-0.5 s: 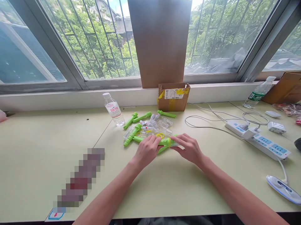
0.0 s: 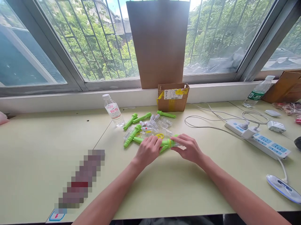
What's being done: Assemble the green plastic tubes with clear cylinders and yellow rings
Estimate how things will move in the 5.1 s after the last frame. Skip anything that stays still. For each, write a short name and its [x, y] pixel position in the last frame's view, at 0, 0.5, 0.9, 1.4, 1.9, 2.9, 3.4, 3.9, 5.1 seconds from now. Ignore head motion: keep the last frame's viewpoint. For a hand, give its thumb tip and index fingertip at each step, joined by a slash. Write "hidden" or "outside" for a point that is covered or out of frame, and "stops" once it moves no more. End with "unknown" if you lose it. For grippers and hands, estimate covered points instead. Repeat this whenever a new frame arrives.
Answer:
green tube with clear cylinder cap: [164, 143] [162, 147] [163, 146] [161, 136] [163, 132] [162, 129] [163, 130] [162, 128] [161, 123]
left hand: [160, 144]/[160, 144] [153, 148]/[155, 150] [152, 143]/[155, 146] [156, 139]/[155, 142] [154, 131]/[155, 133] [159, 136]/[156, 137] [154, 130]/[155, 130] [159, 130]/[158, 133] [158, 128]/[157, 130]
right hand: [173, 147]/[171, 140] [171, 153]/[168, 146] [170, 150]/[168, 143] [171, 141]/[168, 134] [170, 136]/[168, 132] [175, 129]/[168, 127] [175, 135]/[172, 134] [174, 121]/[171, 123] [173, 119]/[169, 121]

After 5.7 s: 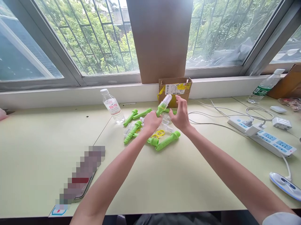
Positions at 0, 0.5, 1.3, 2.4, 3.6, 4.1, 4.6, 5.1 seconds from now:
green tube with clear cylinder cap: [161, 109] [184, 120] [188, 119] [189, 121] stops
green plastic tube: [168, 141] [168, 141] [166, 142] [169, 138] [172, 147] [164, 135] [161, 130] [162, 130]
yellow ring: [161, 133] [161, 133] [161, 133] [161, 133] [161, 133] [179, 123] [175, 125] [174, 128]
left hand: [160, 116]/[158, 117] [178, 143]/[181, 145] [179, 149]/[178, 150] [175, 139]/[170, 129] [172, 145]/[177, 139] [173, 138]/[166, 127] [168, 131]/[165, 124] [169, 132]/[167, 124]
right hand: [171, 109]/[175, 95] [180, 119]/[182, 111] [177, 122]/[174, 119] [177, 123]/[175, 122] [166, 128]/[170, 133] [176, 119]/[177, 126] [173, 120]/[174, 127] [173, 122]/[173, 129]

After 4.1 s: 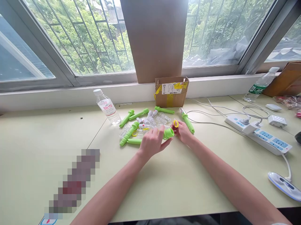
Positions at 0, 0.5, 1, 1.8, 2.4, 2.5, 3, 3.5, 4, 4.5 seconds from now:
green plastic tube: [161, 136] [158, 130] stops
yellow ring: [176, 124] [172, 126] [171, 128] [172, 128] [170, 126] [171, 126] [170, 126] [170, 125] [169, 126] [167, 125]
left hand: [170, 139]/[163, 127] [165, 132]/[163, 124] [166, 133]/[164, 125] [166, 132]/[165, 125] [166, 130]/[165, 123] [166, 130]/[165, 123] [165, 130]/[165, 123] [165, 130]/[164, 121] stops
right hand: [173, 119]/[174, 126] [171, 120]/[171, 127] [170, 122]/[171, 129] [174, 122]/[172, 130] [167, 129]/[167, 123] [168, 129]/[168, 122] [168, 130]/[166, 121] [168, 132]/[167, 121] [169, 131]/[168, 121] [168, 134]/[167, 121]

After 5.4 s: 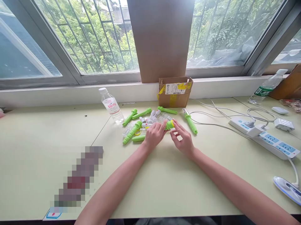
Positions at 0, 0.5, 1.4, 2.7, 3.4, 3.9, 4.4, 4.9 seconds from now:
green plastic tube: [163, 129] [164, 129] [165, 131] [163, 132] [164, 132] [165, 133] [166, 134] [167, 131]
left hand: [168, 130]/[168, 120] [169, 130]/[167, 126] [171, 133]/[167, 130] [169, 131]/[167, 131] [173, 132]/[168, 133] [170, 129]/[168, 134] [170, 129]/[169, 135] [173, 136]/[169, 128]
right hand: [172, 134]/[172, 123] [173, 131]/[176, 130] [173, 131]/[177, 130] [170, 135]/[175, 130] [171, 134]/[177, 131] [170, 134]/[176, 131] [169, 138]/[175, 131] [172, 133]/[180, 127]

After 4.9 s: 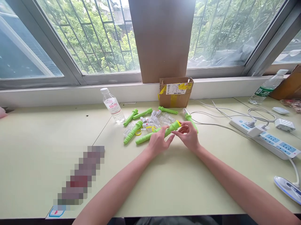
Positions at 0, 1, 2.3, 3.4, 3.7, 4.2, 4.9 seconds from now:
left hand: [174, 136]/[169, 128] [171, 134]/[171, 129] [172, 133]/[170, 132] [174, 134]/[173, 137] [173, 133]/[173, 138] [174, 135]/[171, 134] [171, 132]/[171, 134]

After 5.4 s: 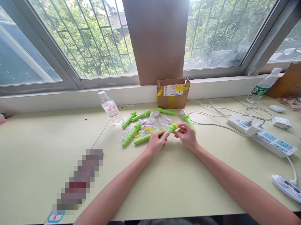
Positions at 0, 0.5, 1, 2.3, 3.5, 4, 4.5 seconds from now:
left hand: [170, 133]/[171, 136] [167, 131]/[168, 137] [167, 131]/[168, 135] [166, 132]/[169, 139] [169, 132]/[168, 139] [165, 131]/[168, 139] [170, 135]/[164, 138]

